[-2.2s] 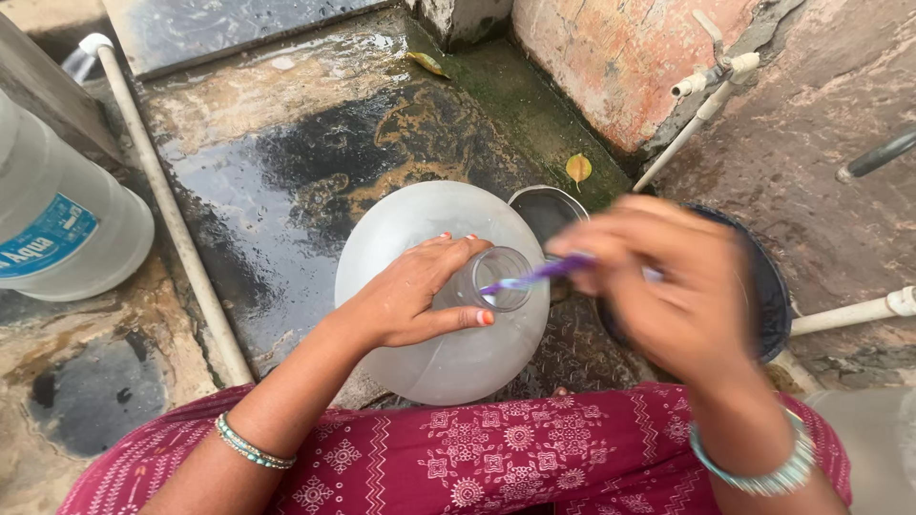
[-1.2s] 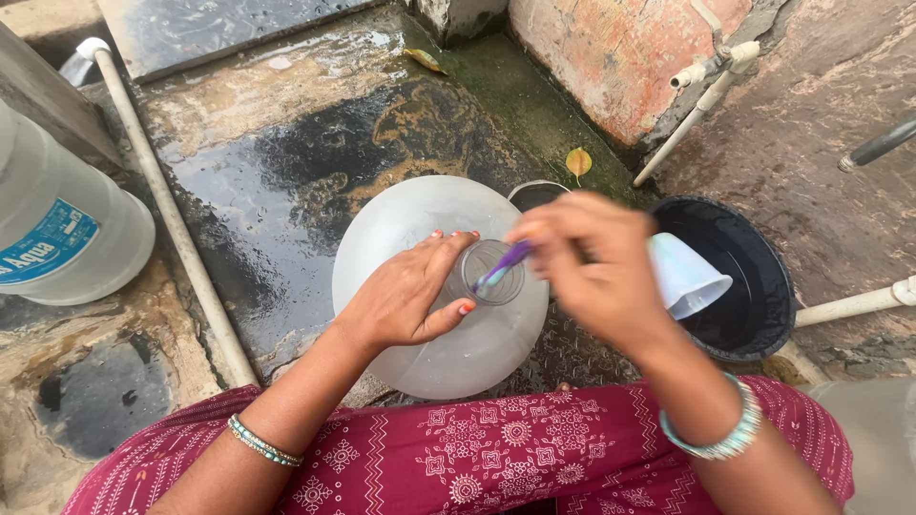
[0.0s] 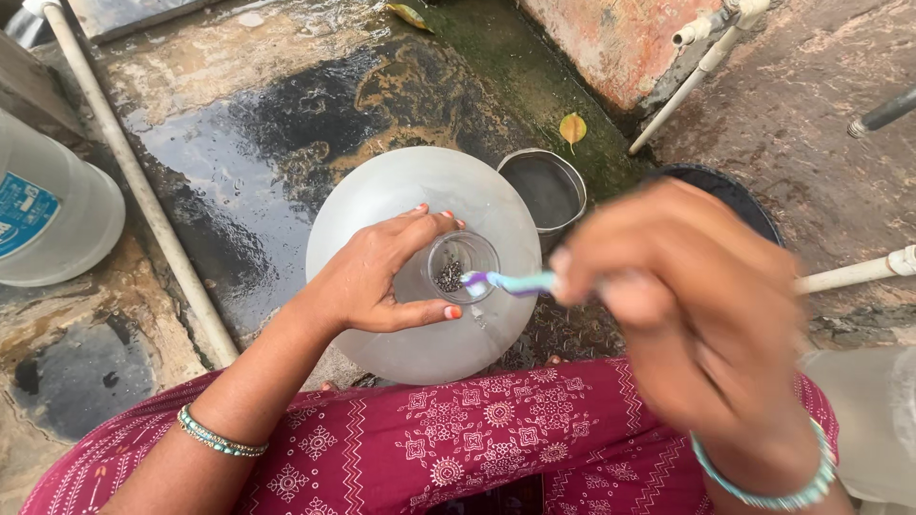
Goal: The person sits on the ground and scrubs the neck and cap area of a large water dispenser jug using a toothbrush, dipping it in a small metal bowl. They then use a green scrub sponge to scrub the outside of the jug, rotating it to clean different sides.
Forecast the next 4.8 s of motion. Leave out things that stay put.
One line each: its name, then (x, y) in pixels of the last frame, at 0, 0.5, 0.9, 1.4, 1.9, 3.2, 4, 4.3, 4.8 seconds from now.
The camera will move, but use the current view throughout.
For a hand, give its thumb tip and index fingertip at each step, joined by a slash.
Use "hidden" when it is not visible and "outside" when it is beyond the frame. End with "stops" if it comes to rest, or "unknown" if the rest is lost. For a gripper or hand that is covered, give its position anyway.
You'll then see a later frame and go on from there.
purple and teal toothbrush: (537, 283) (505, 270) (480, 274) (478, 258) (484, 269) (479, 259) (542, 269) (474, 264) (469, 266)
left hand: (452, 314)/(453, 226) (476, 323)/(477, 237) (473, 307)/(473, 220) (429, 316)/(461, 239) (468, 336)/(482, 226) (474, 299)/(475, 215) (468, 296)/(466, 212) (469, 303)/(466, 220) (463, 294)/(460, 213)
right hand: (587, 255)/(565, 282) (533, 240)/(520, 258) (490, 243)/(487, 250) (494, 223)/(482, 245) (491, 239)/(482, 244) (475, 227)/(475, 221) (599, 259)/(559, 253) (478, 233)/(472, 247) (496, 249)/(490, 258)

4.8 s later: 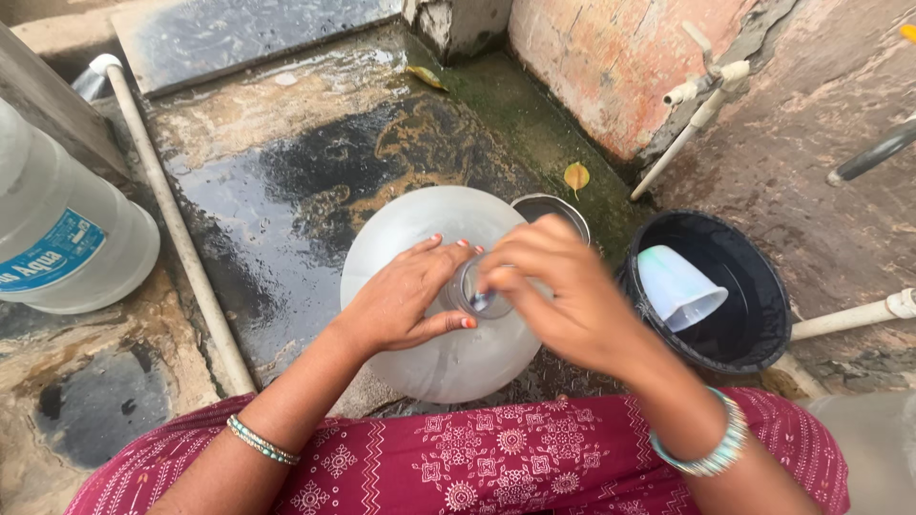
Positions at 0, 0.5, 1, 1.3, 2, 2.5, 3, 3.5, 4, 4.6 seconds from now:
purple and teal toothbrush: (481, 296) (516, 305) (537, 320) (488, 297) (521, 271) (544, 291) (572, 305) (572, 299) (539, 293) (555, 292)
left hand: (474, 326)/(472, 250) (473, 340)/(478, 266) (483, 343)/(473, 254) (479, 330)/(483, 259) (464, 377)/(470, 223) (487, 337)/(490, 243) (483, 329)/(489, 248) (487, 328)/(492, 247) (476, 326)/(480, 250) (475, 323)/(477, 248)
right hand: (506, 281)/(500, 290) (538, 277)/(531, 299) (577, 326)/(554, 323) (503, 273)/(494, 284) (550, 256)/(532, 265) (612, 272)/(576, 271) (677, 291)/(618, 300) (664, 269)/(610, 294) (583, 272)/(565, 297) (626, 288)/(584, 302)

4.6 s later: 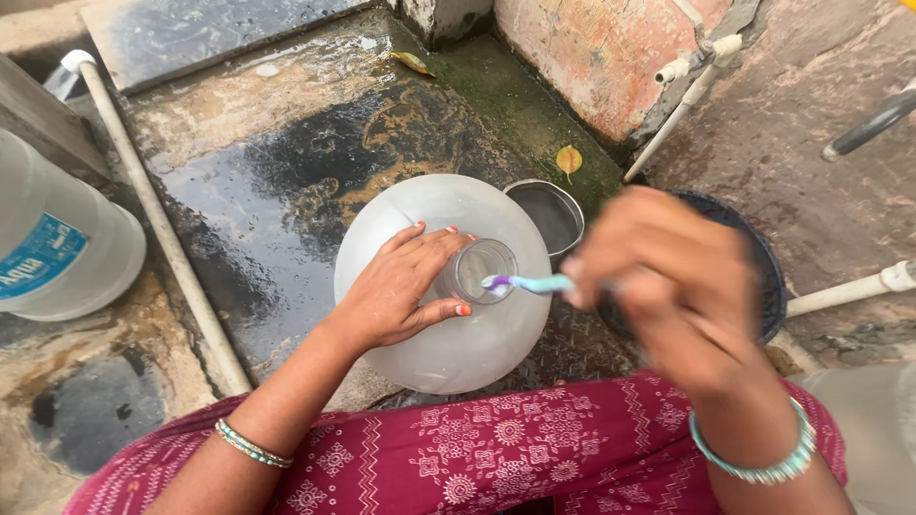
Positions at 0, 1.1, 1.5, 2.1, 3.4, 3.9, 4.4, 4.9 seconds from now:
purple and teal toothbrush: (548, 283) (534, 285) (495, 291) (495, 291) (520, 299) (468, 277) (455, 276) (488, 285)
large translucent water jug: (444, 283) (448, 288) (447, 290) (447, 290) (440, 288) (424, 283) (408, 291) (439, 297)
left hand: (470, 314)/(469, 238) (480, 322)/(480, 249) (482, 321)/(481, 249) (480, 325)/(478, 251) (465, 325)/(467, 249) (480, 296)/(445, 225) (445, 314)/(457, 240) (500, 339)/(508, 265)
right hand: (622, 277)/(579, 292) (596, 262)/(564, 276) (507, 249)/(504, 271) (501, 257)/(506, 276) (558, 358)/(564, 342) (480, 253)/(470, 265) (469, 270)/(458, 259) (503, 270)/(490, 268)

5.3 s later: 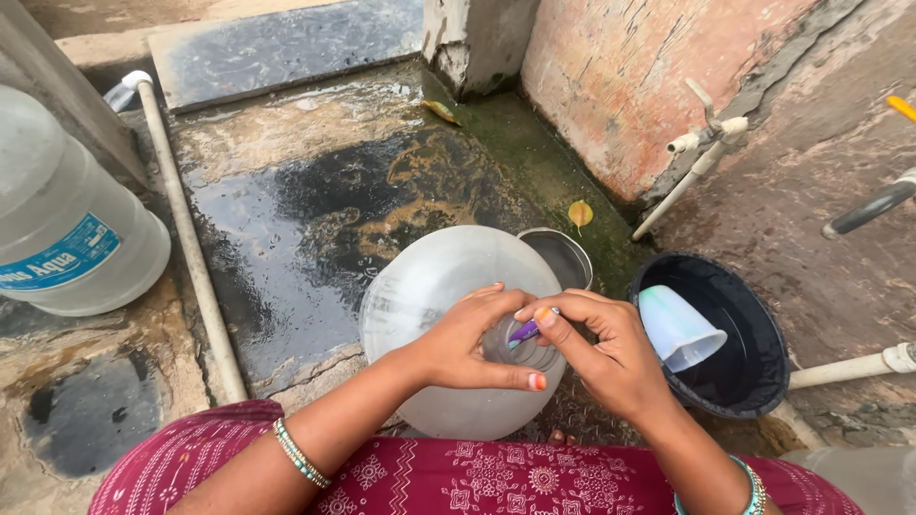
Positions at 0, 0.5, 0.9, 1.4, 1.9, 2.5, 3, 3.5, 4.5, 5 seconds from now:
purple and teal toothbrush: (525, 330) (532, 330) (525, 337) (572, 313) (528, 318) (522, 333) (536, 336) (570, 344) (563, 345) (544, 326)
left hand: (536, 389)/(531, 324) (526, 373)/(530, 320) (518, 390)/(537, 311) (517, 358)/(526, 300) (517, 367)/(529, 303) (526, 376)/(539, 317) (519, 370)/(532, 312) (510, 366)/(526, 311) (515, 364)/(530, 309) (524, 373)/(537, 314)
right hand: (544, 315)/(526, 317) (543, 310)/(534, 318) (534, 312)/(531, 320) (649, 271)/(612, 278) (550, 296)/(534, 302) (541, 312)/(527, 317) (570, 330)/(546, 330) (641, 334)/(599, 330) (635, 334)/(598, 327) (579, 304)/(551, 303)

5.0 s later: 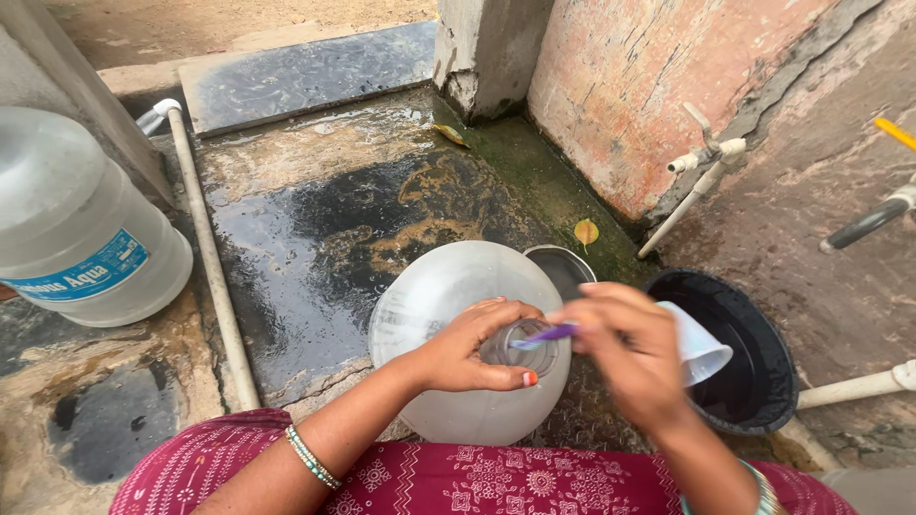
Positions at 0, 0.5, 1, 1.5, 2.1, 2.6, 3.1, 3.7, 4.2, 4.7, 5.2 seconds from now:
purple and teal toothbrush: (548, 335) (526, 341) (524, 348) (561, 363) (577, 362) (593, 356) (521, 342) (517, 346) stops
left hand: (529, 383)/(542, 326) (524, 380)/(538, 325) (510, 378)/(526, 324) (517, 380)/(534, 322) (522, 379)/(538, 325) (523, 385)/(540, 329) (526, 385)/(530, 334) (523, 386)/(513, 342) stops
right hand: (580, 313)/(555, 313) (541, 320)/(527, 325) (551, 345)/(534, 347) (624, 359)/(585, 361) (666, 355)/(618, 353) (684, 329)/(635, 328) (535, 324)/(522, 335) (531, 325)/(517, 339) stops

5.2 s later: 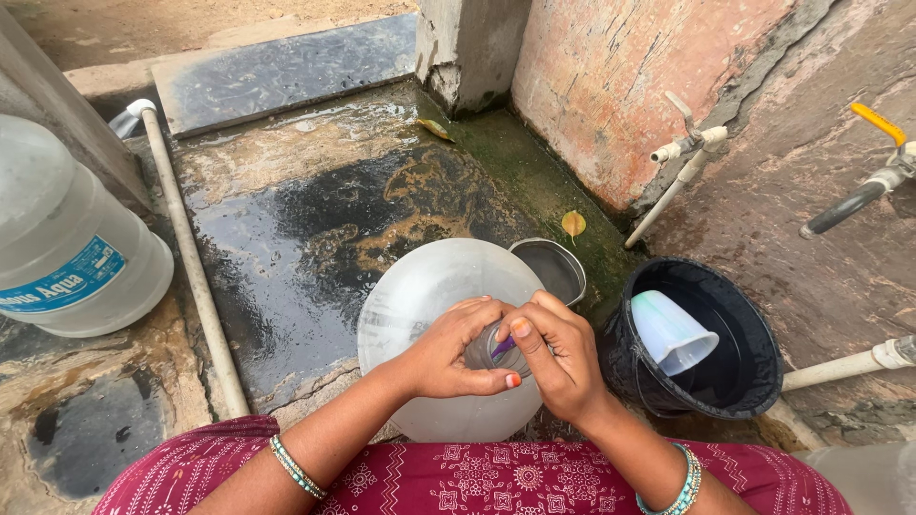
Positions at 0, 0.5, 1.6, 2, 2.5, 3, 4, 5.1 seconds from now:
purple and teal toothbrush: (504, 346) (500, 345) (504, 347) (504, 347) (555, 345) (515, 347) (490, 350) (498, 344)
left hand: (513, 383)/(497, 342) (510, 383)/(493, 341) (513, 387)/(500, 344) (516, 386)/(504, 341) (515, 380)/(516, 323) (513, 389)/(515, 326) (509, 387)/(506, 329) (508, 382)/(507, 324)
right hand: (518, 322)/(507, 338) (513, 325)/(504, 339) (511, 328)/(506, 339) (513, 327)/(506, 338) (634, 321)/(586, 324) (541, 337)/(528, 337) (508, 333)/(498, 335) (521, 315)/(514, 330)

